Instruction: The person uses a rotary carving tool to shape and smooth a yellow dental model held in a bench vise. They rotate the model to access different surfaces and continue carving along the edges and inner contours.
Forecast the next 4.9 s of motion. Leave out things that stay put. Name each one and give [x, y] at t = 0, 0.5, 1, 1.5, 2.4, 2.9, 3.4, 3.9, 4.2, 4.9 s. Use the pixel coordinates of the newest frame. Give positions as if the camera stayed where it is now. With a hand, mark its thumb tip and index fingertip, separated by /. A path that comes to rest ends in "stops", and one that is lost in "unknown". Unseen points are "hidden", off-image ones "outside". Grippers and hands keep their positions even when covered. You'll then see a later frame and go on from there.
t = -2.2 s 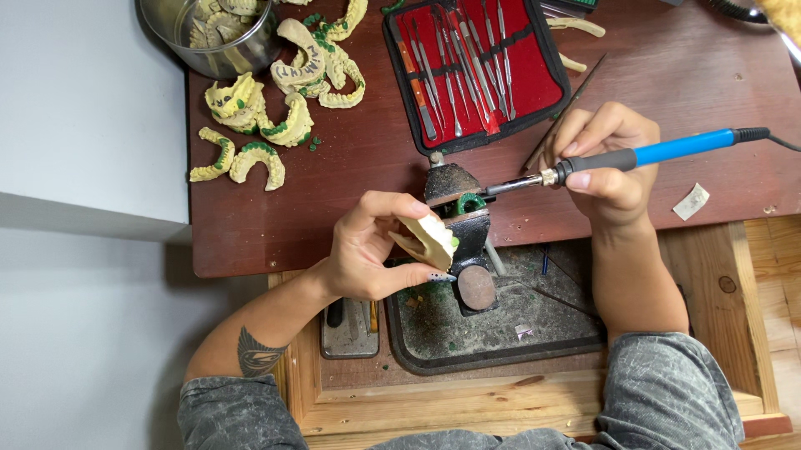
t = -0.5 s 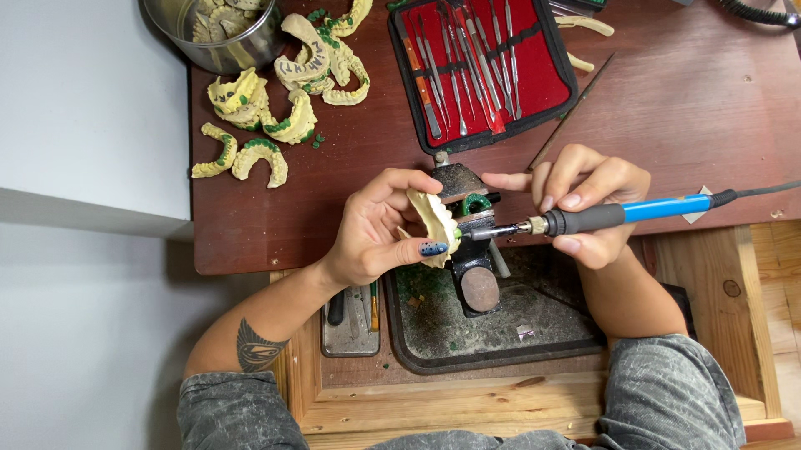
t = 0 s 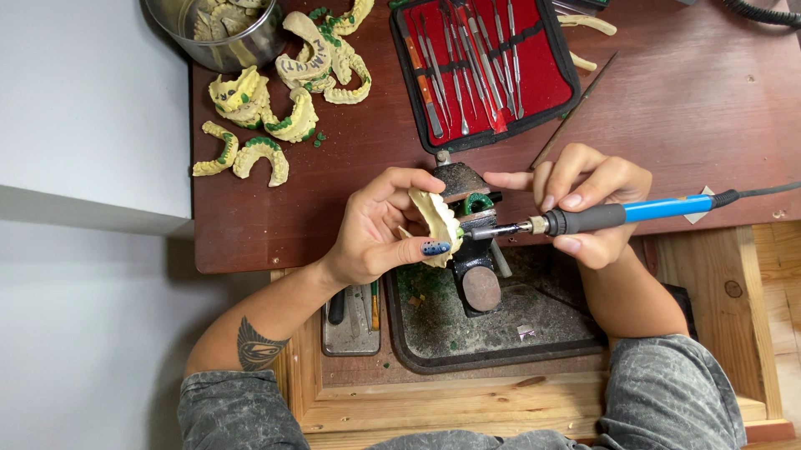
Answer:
blue soldering iron with gray grip: [612, 215] [612, 215] [612, 215] [613, 214] [620, 211] [633, 166] [630, 165] [631, 164] [638, 164] [620, 214]
left hand: [436, 247]/[437, 184] [436, 248]/[437, 184] [436, 247]/[437, 184] [436, 249]/[437, 185] [437, 249]/[436, 186] [438, 246]/[432, 156] [439, 246]/[437, 170] [439, 246]/[437, 175] [438, 252]/[430, 191] [441, 259]/[435, 201]
right hand: [553, 251]/[573, 211] [553, 252]/[572, 211] [551, 249]/[575, 209] [555, 248]/[575, 209] [567, 244]/[585, 202] [585, 178]/[591, 155] [578, 177]/[584, 156] [578, 175]/[587, 155] [589, 174]/[592, 155] [571, 238]/[579, 209]

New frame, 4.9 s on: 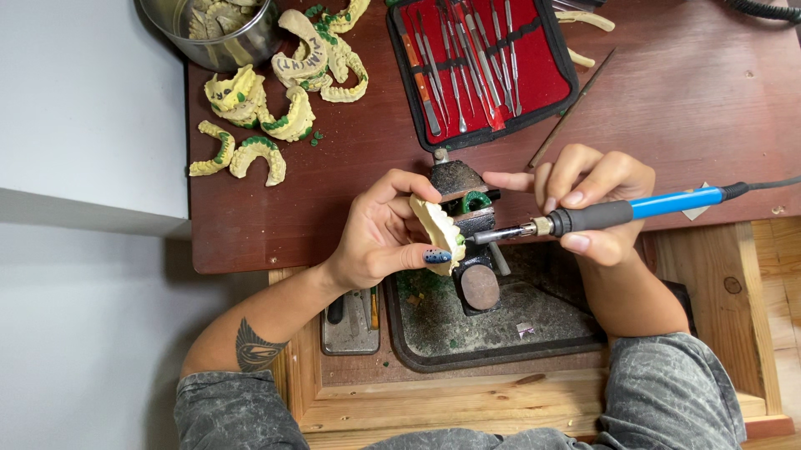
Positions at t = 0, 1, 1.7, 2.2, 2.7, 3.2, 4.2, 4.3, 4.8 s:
yellow dental model with green wax spot: [439, 234] [440, 233] [440, 233] [440, 232] [441, 231] [441, 232] [436, 217] stops
blue soldering iron with gray grip: [618, 212] [619, 212] [620, 210] [620, 209] [619, 208] [619, 209] [628, 159] stops
left hand: [439, 259]/[432, 199] [437, 260]/[434, 200] [439, 259]/[435, 199] [439, 259]/[435, 199] [439, 257]/[435, 198] [440, 259]/[436, 199] [434, 246]/[435, 157] [435, 248]/[436, 161] [437, 249]/[436, 167]
right hand: [569, 237]/[578, 207] [570, 236]/[577, 206] [571, 235]/[580, 206] [572, 236]/[579, 205] [571, 233]/[580, 203] [571, 231]/[578, 202] [574, 175]/[577, 150] stops

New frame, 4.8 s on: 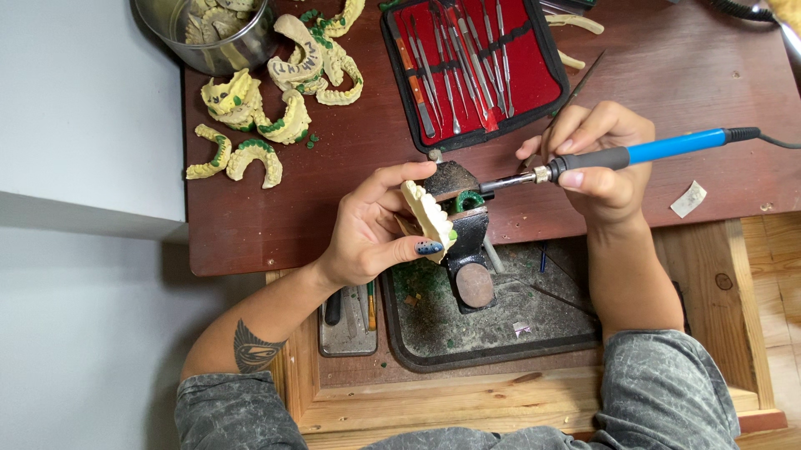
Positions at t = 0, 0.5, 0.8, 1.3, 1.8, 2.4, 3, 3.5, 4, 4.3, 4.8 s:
yellow dental model with green wax spot: [431, 217] [430, 221] [429, 221] [428, 222] [419, 236] [424, 253] stops
blue soldering iron with gray grip: [616, 157] [616, 158] [616, 159] [616, 158] [618, 159] [612, 213] stops
left hand: [432, 248]/[430, 168] [435, 250]/[427, 175] [434, 249]/[426, 177] [432, 255]/[421, 188] [436, 264]/[401, 214] [442, 273]/[403, 242] [444, 270]/[406, 241] stops
right hand: [564, 176]/[570, 150] [563, 175]/[571, 150] [564, 174]/[571, 152] [563, 173]/[571, 150] [566, 175]/[571, 152] [566, 238]/[573, 207] [561, 242]/[566, 210] stops

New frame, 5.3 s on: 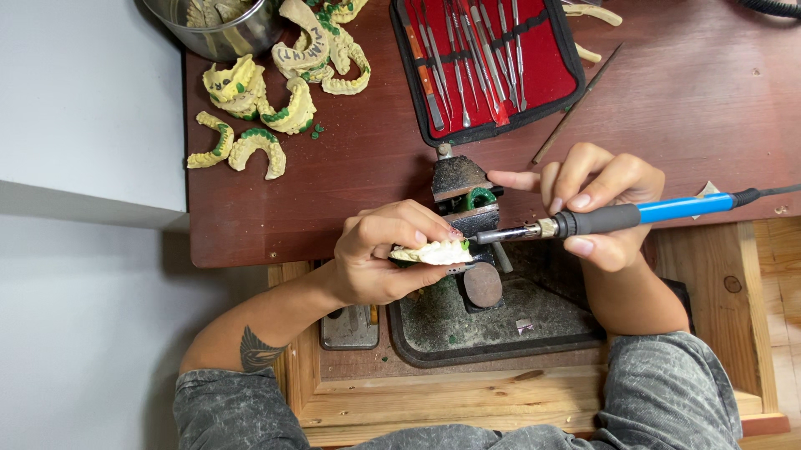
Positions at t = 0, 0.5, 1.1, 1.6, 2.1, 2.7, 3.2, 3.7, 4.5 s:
yellow dental model with green wax spot: [433, 254] [433, 251] [435, 231] [435, 221] [436, 221] [436, 219] stops
blue soldering iron with gray grip: [625, 216] [640, 186] [633, 166] [634, 166] [634, 167] [634, 166] [641, 172] [619, 214] [616, 213]
left hand: [454, 271]/[419, 242] [448, 270]/[416, 238] [448, 260]/[424, 206] [445, 251]/[431, 184] [442, 247]/[429, 169] [442, 244]/[431, 167] [435, 240]/[428, 160] [434, 235]/[431, 149] [435, 234]/[432, 154]
right hand: [575, 242]/[583, 210] [592, 200]/[597, 177] [577, 181]/[591, 156] [579, 179]/[592, 155] [578, 180]/[592, 155] [579, 179]/[591, 155] [592, 186]/[599, 161] [568, 237]/[578, 207] [563, 236]/[573, 207]

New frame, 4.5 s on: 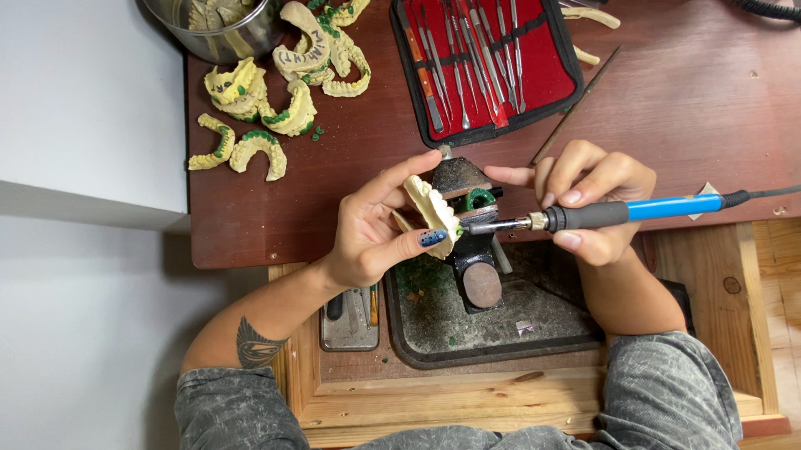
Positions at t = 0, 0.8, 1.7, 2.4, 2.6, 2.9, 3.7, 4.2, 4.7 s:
blue soldering iron with gray grip: [615, 212] [618, 211] [616, 212] [617, 212] [616, 212] [617, 211] [632, 168] stops
right hand: [562, 236]/[573, 207] [565, 233]/[578, 203] [563, 230]/[577, 203] [565, 231]/[576, 205] [565, 231]/[578, 205] [565, 233]/[576, 206] [579, 181]/[590, 157] stops

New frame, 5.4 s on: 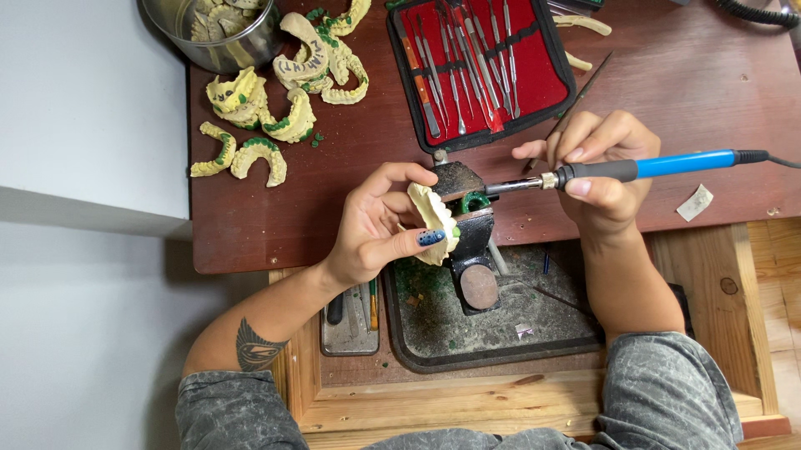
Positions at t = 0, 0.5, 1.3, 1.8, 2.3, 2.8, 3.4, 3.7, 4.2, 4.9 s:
blue soldering iron with gray grip: [625, 170] [609, 206] [606, 207] [606, 206] [606, 207] [606, 205] [608, 204] [606, 206] [616, 198] [622, 174]
right hand: [570, 184]/[580, 159] [562, 230]/[569, 201] [557, 227]/[565, 202] [559, 226]/[569, 200] [560, 230]/[568, 202] [559, 228]/[569, 200] [561, 226]/[568, 198] [559, 227]/[568, 202] [570, 217]/[577, 191] [568, 186]/[581, 162]

